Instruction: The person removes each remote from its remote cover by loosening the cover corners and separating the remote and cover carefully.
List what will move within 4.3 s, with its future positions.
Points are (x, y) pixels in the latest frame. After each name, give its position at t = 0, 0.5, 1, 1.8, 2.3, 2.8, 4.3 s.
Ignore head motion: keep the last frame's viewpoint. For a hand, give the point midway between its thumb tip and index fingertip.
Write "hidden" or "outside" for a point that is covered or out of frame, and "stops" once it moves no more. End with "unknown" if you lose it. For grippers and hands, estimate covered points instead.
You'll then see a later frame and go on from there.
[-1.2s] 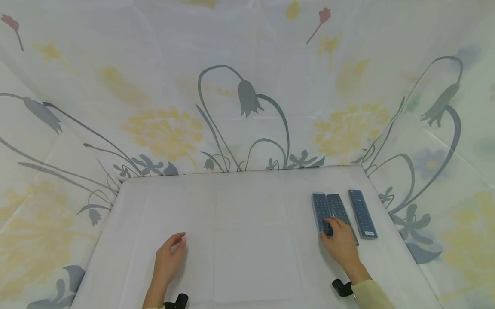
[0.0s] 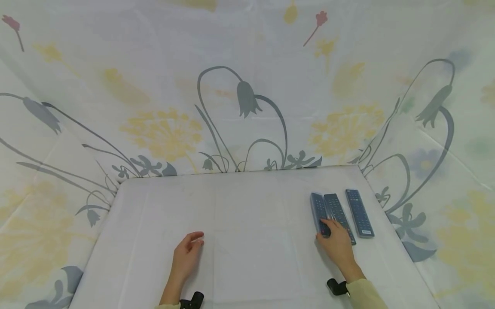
black remote control: (320, 214) (318, 215) (309, 217) (283, 221) (271, 226) (261, 230) (250, 230)
translucent silicone remote cover: (320, 214) (318, 215) (309, 217) (283, 221) (271, 226) (261, 230) (252, 232)
left hand: (204, 236) (204, 234) (207, 232) (226, 227) (237, 223) (243, 221) (245, 218)
right hand: (322, 226) (321, 226) (322, 226) (302, 229) (291, 233) (281, 237) (268, 238)

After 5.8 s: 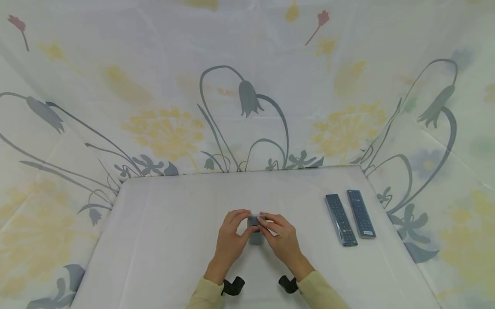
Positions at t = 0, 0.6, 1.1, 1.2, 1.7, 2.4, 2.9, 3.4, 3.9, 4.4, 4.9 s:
left hand: (257, 222) (258, 222) (255, 219) (255, 218) (254, 214) (255, 212) (256, 212) (255, 211) stops
right hand: (261, 222) (261, 220) (261, 219) (261, 219) (262, 217) (264, 211) stops

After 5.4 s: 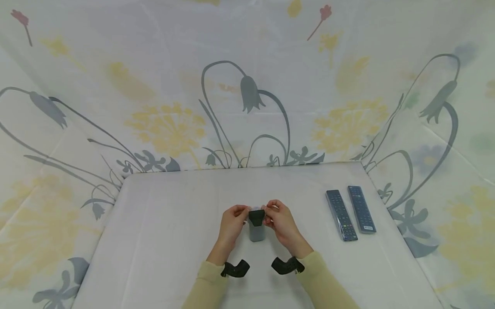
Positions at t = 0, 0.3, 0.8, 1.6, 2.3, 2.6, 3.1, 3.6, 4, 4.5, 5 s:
left hand: (252, 207) (251, 213) (251, 214) (251, 215) (249, 216) (247, 214) (247, 216) (248, 220) (250, 221) stops
right hand: (267, 206) (267, 207) (266, 209) (268, 213) (268, 215) (267, 214) (269, 217) (270, 218) (269, 220) (269, 222) (269, 225)

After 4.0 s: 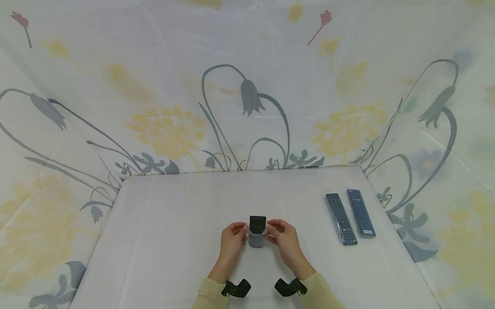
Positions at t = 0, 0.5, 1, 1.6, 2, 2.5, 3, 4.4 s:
right hand: (269, 223) (269, 225) (268, 228) (268, 230) (268, 231) (267, 233) (267, 233) (269, 229)

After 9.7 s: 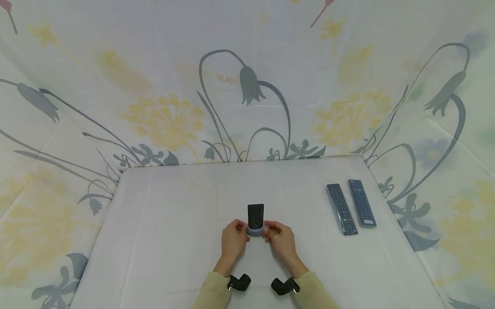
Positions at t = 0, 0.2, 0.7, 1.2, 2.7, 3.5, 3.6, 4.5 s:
black remote control: (256, 220) (257, 218) (257, 218) (259, 217) (268, 217) (267, 220) (268, 220) (276, 219)
translucent silicone remote cover: (255, 232) (256, 231) (257, 231) (258, 231) (257, 220) (254, 222) stops

